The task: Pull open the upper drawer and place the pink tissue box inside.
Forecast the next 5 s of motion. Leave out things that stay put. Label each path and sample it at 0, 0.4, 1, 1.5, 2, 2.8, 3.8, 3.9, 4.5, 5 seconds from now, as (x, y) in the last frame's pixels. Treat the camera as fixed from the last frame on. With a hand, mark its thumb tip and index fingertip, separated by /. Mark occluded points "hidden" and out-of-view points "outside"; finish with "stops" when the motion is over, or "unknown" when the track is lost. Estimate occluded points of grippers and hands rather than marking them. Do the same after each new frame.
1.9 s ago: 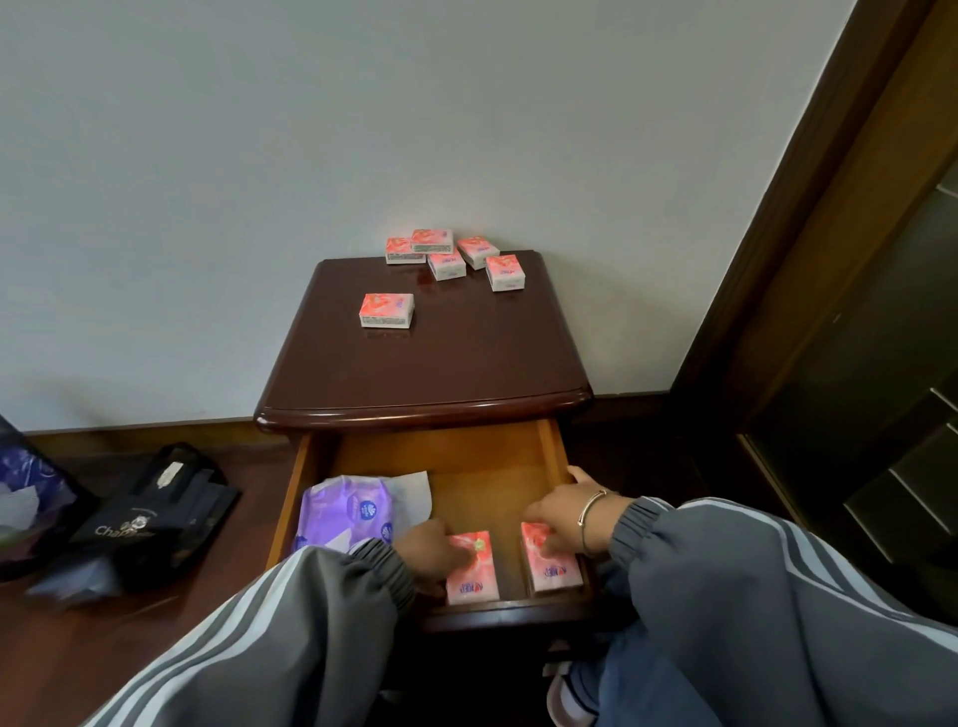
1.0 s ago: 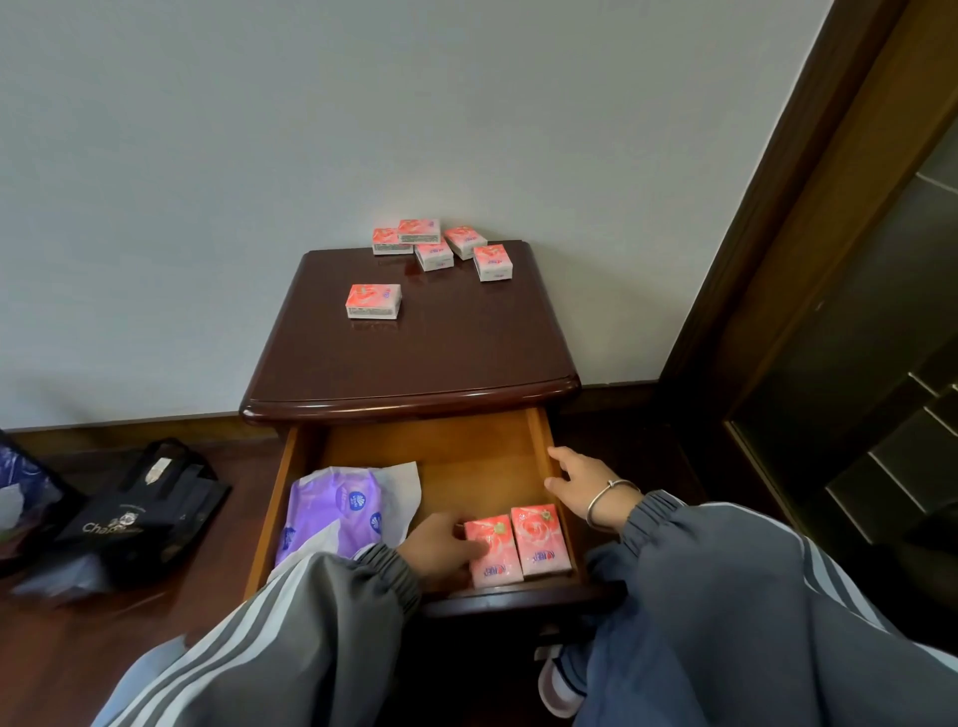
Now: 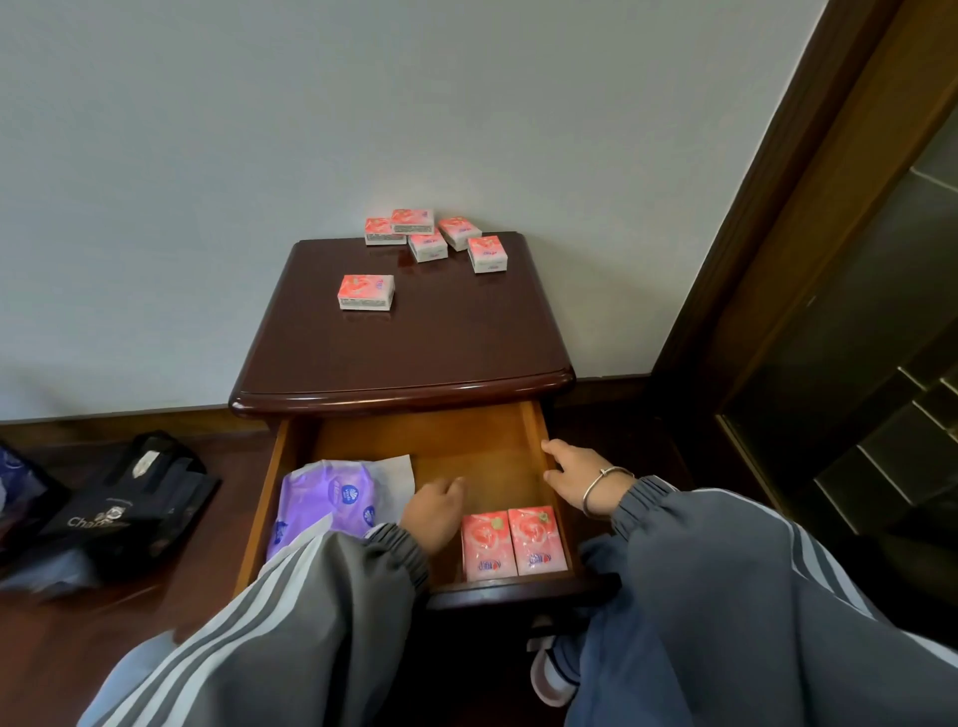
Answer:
pink tissue pack: (383, 231) (383, 231) (383, 231) (383, 231) (380, 227) (363, 296) (373, 306) stops
pink tissue pack: (413, 220) (413, 220) (413, 220) (413, 220) (417, 222) (407, 293) (437, 277) (454, 282) (465, 287) (364, 239)
pink tissue pack: (460, 232) (460, 232) (460, 232) (460, 232) (452, 228) (452, 297) (465, 306) (465, 306) (465, 306) (388, 241)
pink tissue pack: (428, 246) (428, 246) (428, 246) (428, 246) (430, 247) (426, 325) stops
pink tissue pack: (486, 253) (486, 253) (486, 253) (486, 253) (486, 253) hidden (508, 326) stops
left hand: (458, 474)/(458, 497) (471, 499)/(480, 533) (374, 369)/(384, 353) (400, 237)/(388, 206) (423, 242)/(412, 216) (406, 315)/(399, 280) (431, 292)/(442, 256) (435, 288)/(459, 262) (450, 306)/(471, 285) (386, 256)/(365, 227)
right hand: (544, 466)/(541, 437) (544, 469)/(542, 437) (518, 347)/(517, 332) (435, 239)/(462, 209) (428, 249)/(437, 226) (433, 329)/(437, 287) (497, 346)/(520, 308) (500, 346)/(525, 308) stops

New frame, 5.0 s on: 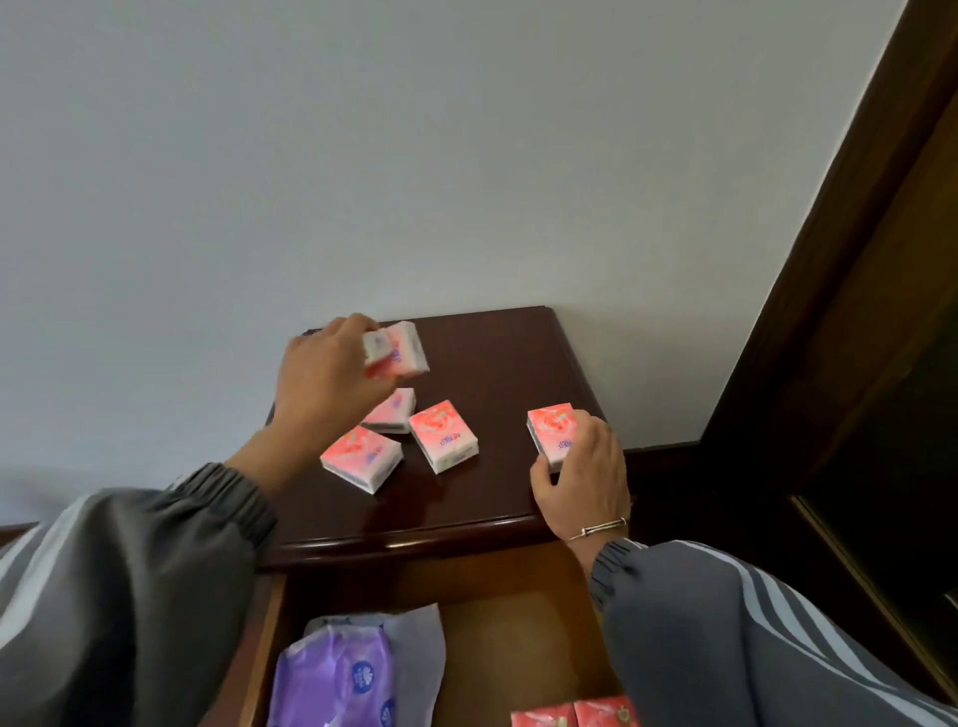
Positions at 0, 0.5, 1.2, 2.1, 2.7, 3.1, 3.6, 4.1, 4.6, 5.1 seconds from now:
pink tissue pack: (374, 348) (271, 491) (260, 496) (262, 495) (263, 493) (257, 497) (230, 585) (329, 683) (318, 710) (327, 695)
pink tissue pack: (403, 351) (288, 493) (282, 497) (288, 489) (288, 488) (284, 490) (271, 553) (360, 650) (350, 673) (358, 661)
pink tissue pack: (443, 435) (443, 435) (443, 435) (450, 455) (446, 457) (508, 489) (559, 637) (551, 645) (555, 662) (561, 660)
pink tissue pack: (554, 432) (507, 411) (428, 425) (416, 433) (425, 411) (499, 446) (541, 588) (551, 578) (564, 619) (580, 667)
left hand: (401, 367)/(375, 334) (266, 494)/(258, 474) (263, 502)/(261, 452) (291, 507)/(265, 456) (292, 506)/(262, 461) (289, 524)/(256, 468) (292, 575)/(241, 554) (378, 673)/(336, 643) (376, 703)/(339, 669) (386, 680)/(341, 657)
right hand: (535, 460)/(572, 416) (509, 441)/(522, 375) (447, 457)/(439, 396) (424, 471)/(423, 411) (409, 448)/(463, 398) (480, 476)/(508, 442) (526, 629)/(564, 560) (515, 587)/(578, 551) (493, 623)/(506, 573) (521, 601)/(511, 594)

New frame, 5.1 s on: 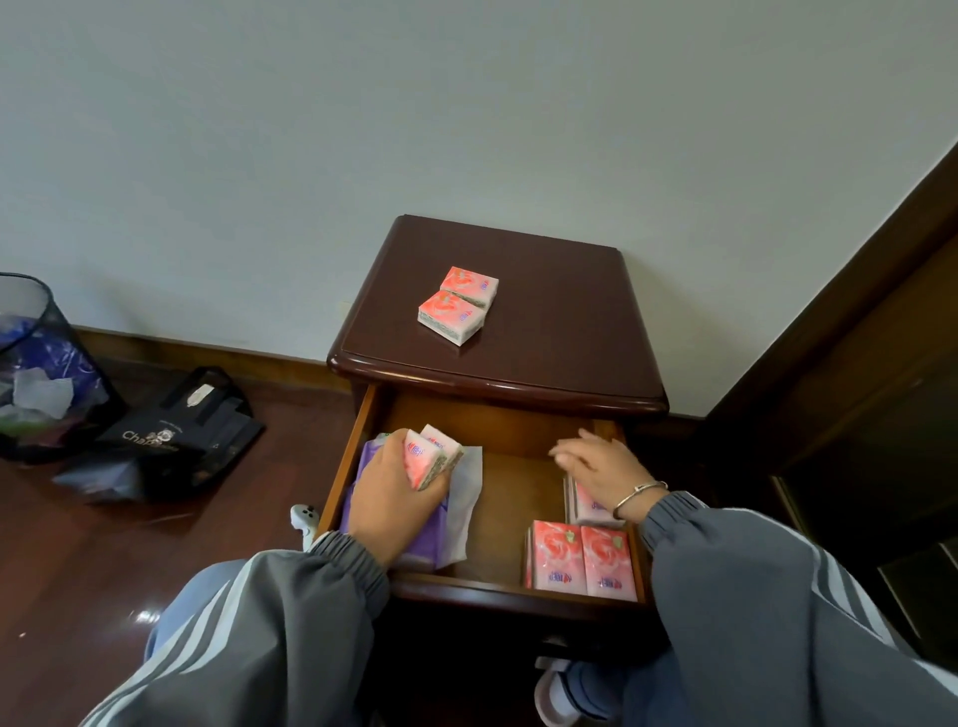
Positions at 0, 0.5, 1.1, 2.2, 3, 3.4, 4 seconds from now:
pink tissue pack: (451, 316) (451, 316) (451, 316) (451, 316) (457, 316) (456, 332) (479, 284)
pink tissue pack: (470, 286) (470, 286) (470, 286) (470, 286) (470, 286) (470, 286) (472, 308)
pink tissue pack: (419, 459) (503, 460) (522, 471) (555, 487) (566, 486) stops
pink tissue pack: (442, 447) (521, 469) (532, 493) hidden hidden hidden hidden
pink tissue pack: (596, 501) (606, 492) (610, 493) stops
left hand: (456, 468)/(427, 443) (532, 464)/(483, 452) (547, 470)/(504, 446) (539, 448)/(525, 456) (460, 355)/(474, 320) (454, 344)/(462, 303) (470, 313)/(479, 271)
right hand: (559, 452)/(547, 451) (611, 474)/(612, 462) (610, 478)/(622, 452) (611, 464)/(619, 448) (634, 394)/(656, 367) (591, 382)/(605, 353) (587, 384)/(602, 353)

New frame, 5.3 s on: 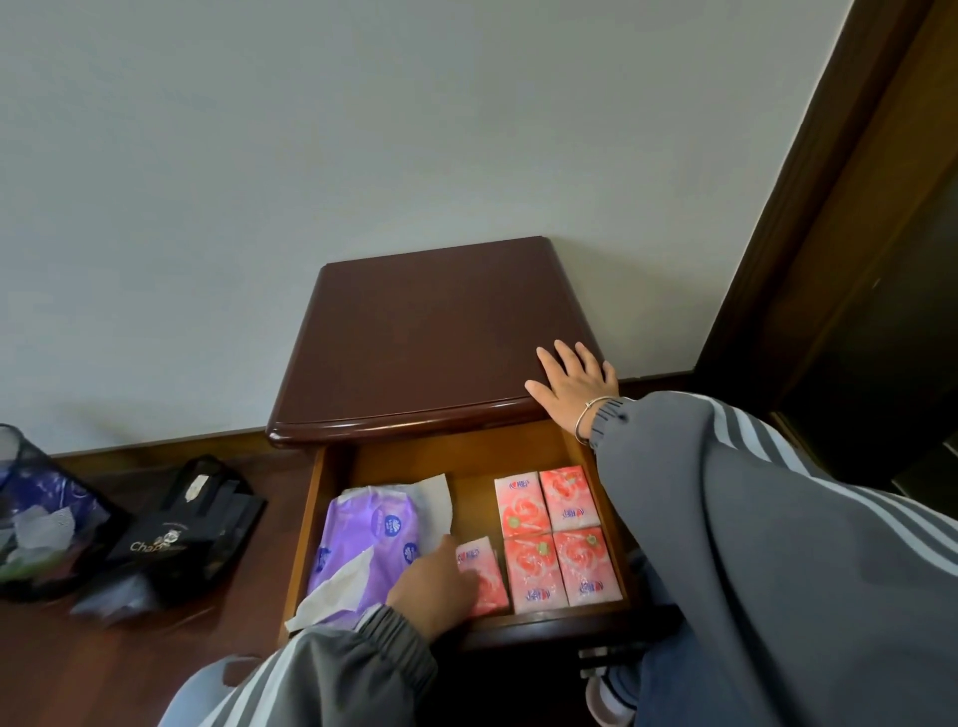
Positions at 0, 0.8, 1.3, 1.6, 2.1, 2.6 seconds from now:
wooden upper drawer: (461, 537) (461, 537) (461, 513) (456, 447) (464, 429) (447, 435)
pink tissue pack: (481, 577) (468, 607) (468, 607) (468, 607) hidden hidden
left hand: (469, 567)/(457, 540) (449, 675)/(441, 528) (409, 646)/(395, 505) (407, 488)/(378, 404) (397, 456)/(383, 401) (388, 641)/(426, 692)
right hand: (530, 379)/(542, 346) (530, 517)/(524, 427) (594, 605)/(575, 453) (554, 463)/(561, 361) (551, 435)/(565, 373) (566, 590)/(546, 641)

